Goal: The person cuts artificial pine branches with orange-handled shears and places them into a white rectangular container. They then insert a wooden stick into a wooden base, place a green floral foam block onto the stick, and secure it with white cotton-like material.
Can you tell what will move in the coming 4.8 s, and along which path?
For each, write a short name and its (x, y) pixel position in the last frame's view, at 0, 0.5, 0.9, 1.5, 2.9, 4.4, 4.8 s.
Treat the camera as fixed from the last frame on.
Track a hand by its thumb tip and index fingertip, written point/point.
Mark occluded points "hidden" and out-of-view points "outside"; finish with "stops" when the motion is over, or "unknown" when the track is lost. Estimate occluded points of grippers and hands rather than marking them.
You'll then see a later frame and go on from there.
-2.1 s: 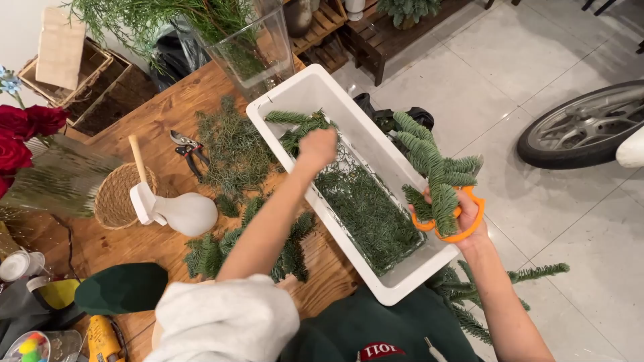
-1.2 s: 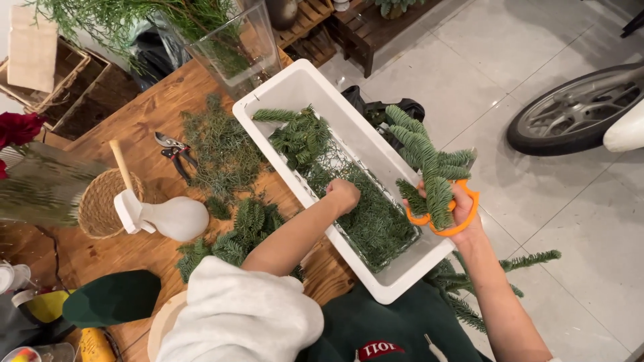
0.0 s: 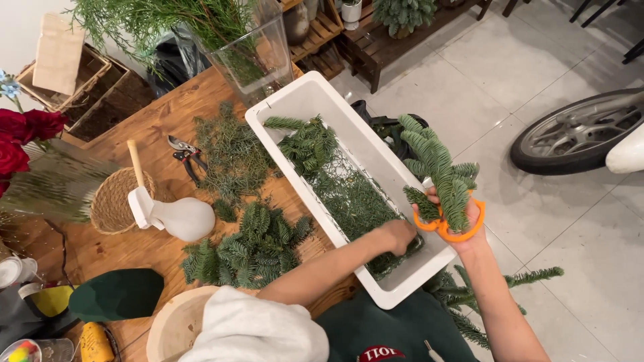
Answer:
orange-handled shears: (455, 223) (455, 221) (453, 225) (415, 221) (323, 229) (322, 197) (385, 191)
large fir branch: (441, 169) (438, 168) (434, 172) (381, 164) (360, 240) stops
small fir sprig: (422, 203) (422, 202) (419, 205) (371, 206) (288, 231) (292, 196) (353, 167)
left hand: (397, 253)/(397, 241) (386, 239)/(386, 227) (380, 245)/(389, 229) (370, 221)/(371, 194) (277, 230)/(278, 223) (277, 194)/(283, 182) (333, 160)/(334, 149)
right hand: (463, 185)/(431, 189) (458, 182)/(430, 186) (442, 191)/(439, 191) (399, 180)/(389, 175) (295, 239)/(312, 221) (292, 205)/(307, 193) (365, 177)/(379, 179)

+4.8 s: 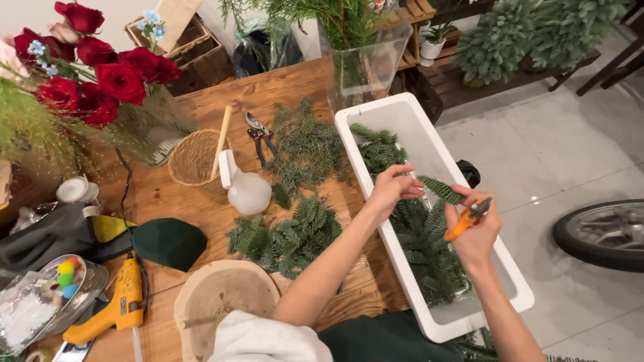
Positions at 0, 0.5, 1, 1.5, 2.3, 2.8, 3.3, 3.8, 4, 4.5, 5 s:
orange-handled shears: (466, 220) (455, 219) (456, 219) (449, 215) (456, 214) (458, 217) (462, 221) (470, 227) (472, 229) (467, 230) (465, 230)
small fir sprig: (440, 189) (418, 193) (419, 195) (420, 197) (419, 196) (432, 206) (436, 210) stops
left hand: (411, 178)/(413, 168) (420, 196)/(422, 181) (423, 202)/(425, 185) (422, 205)/(429, 188) (421, 200)/(427, 189) (420, 199)/(419, 194) (427, 195)/(427, 196) (434, 201)/(427, 202) (429, 191)/(427, 200) (427, 195)/(432, 202) (432, 210)/(433, 193)
right hand: (448, 201)/(464, 208) (433, 205)/(449, 210) (432, 202)/(448, 208) (423, 204)/(442, 206) (432, 201)/(447, 207) (432, 209)/(451, 208) (436, 214)/(457, 213) (448, 212)/(466, 215) (450, 214)/(468, 217) (440, 219)/(464, 221) (440, 216)/(459, 218)

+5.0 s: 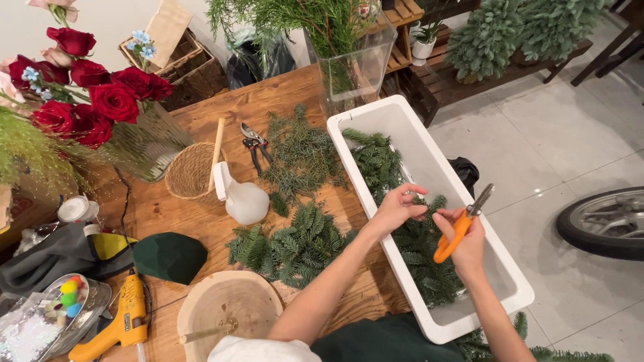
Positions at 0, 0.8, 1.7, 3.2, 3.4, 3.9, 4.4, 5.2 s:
orange-handled shears: (460, 227) (463, 228) (463, 228) (438, 232) (439, 243) (469, 236) (475, 260) (459, 259)
large fir branch: (427, 257) (427, 257) (427, 257) (427, 257) (427, 257) (442, 238) (441, 231) (442, 200)
left hand: (427, 209)/(427, 193) (441, 215)/(427, 190) (422, 206)/(417, 186) (285, 240)/(266, 222) (309, 226)/(300, 209) (380, 203)/(379, 193) (428, 186)/(400, 176) (442, 165)/(422, 153)
right hand: (434, 215)/(454, 216) (443, 209)/(459, 218) (445, 211)/(459, 218) (438, 239)/(442, 231) (434, 251)/(441, 239) (443, 246)/(456, 233) (453, 251)/(465, 245) (440, 255)/(450, 256)

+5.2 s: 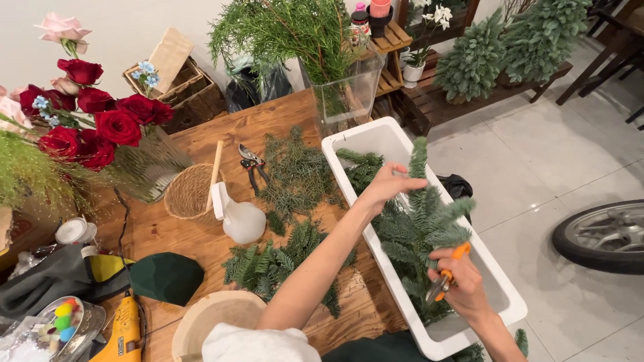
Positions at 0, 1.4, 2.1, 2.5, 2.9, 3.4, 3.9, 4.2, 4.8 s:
orange-handled shears: (447, 274) (446, 262) (435, 267) (446, 261) (447, 260) (359, 335) outside outside outside
large fir branch: (425, 216) (381, 165) (375, 167) stops
left hand: (425, 183)/(408, 172) (378, 134)/(363, 125) (373, 143)/(364, 162) (400, 243)/(395, 258) (340, 322)/(326, 337) (318, 337)/(321, 343) (354, 330)/(350, 327) outside/(358, 355) outside
right hand: (428, 270)/(438, 271) (424, 257)/(433, 257) (419, 269)/(428, 259) (428, 264)/(440, 251) (427, 251)/(437, 249) (343, 340)/(355, 316) outside/(398, 342) outside outside/(386, 360)

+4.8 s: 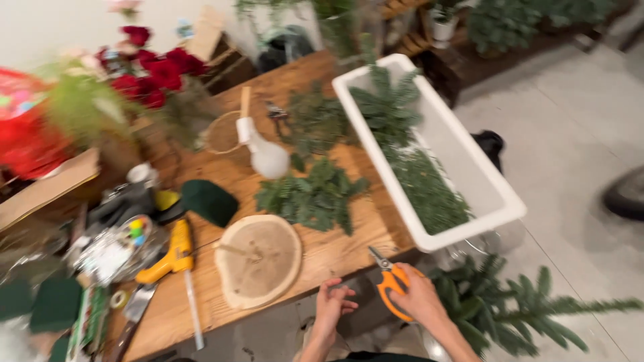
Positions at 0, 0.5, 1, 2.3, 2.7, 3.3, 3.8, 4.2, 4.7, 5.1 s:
orange-handled shears: (390, 285) (371, 236) (364, 243) stops
left hand: (344, 289)/(340, 282) (226, 278)/(227, 273) (248, 265)/(241, 262) (246, 264)/(239, 264) (245, 264)/(240, 263) (244, 265)/(238, 257) (228, 270)/(228, 253) (228, 282)/(228, 264) stops
right hand: (391, 293)/(395, 265) (365, 244)/(378, 223) (286, 254)/(282, 250) (273, 259)/(268, 259) stops

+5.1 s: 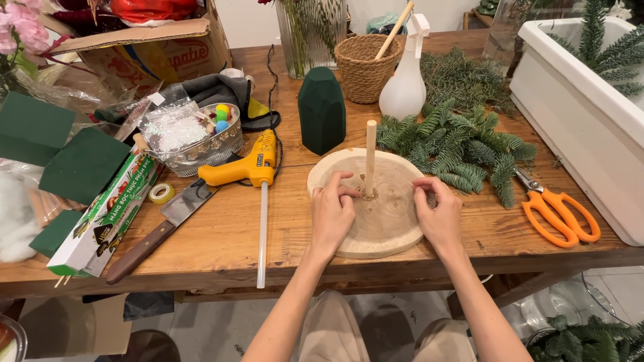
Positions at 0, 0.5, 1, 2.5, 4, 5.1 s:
carved green floral foam block: (322, 111) (322, 111) (322, 111) (321, 103) (381, 55) (374, 56)
left hand: (344, 199)/(355, 176) (347, 200)/(359, 178) (347, 203)/(359, 174) (337, 88)/(300, 75) (390, 35)/outside (390, 41)/outside
right hand: (418, 189)/(412, 185) (399, 198)/(392, 190) (392, 208)/(382, 194) (397, 196)/(392, 188) (403, 198)/(394, 194) (369, 92)/(396, 30)

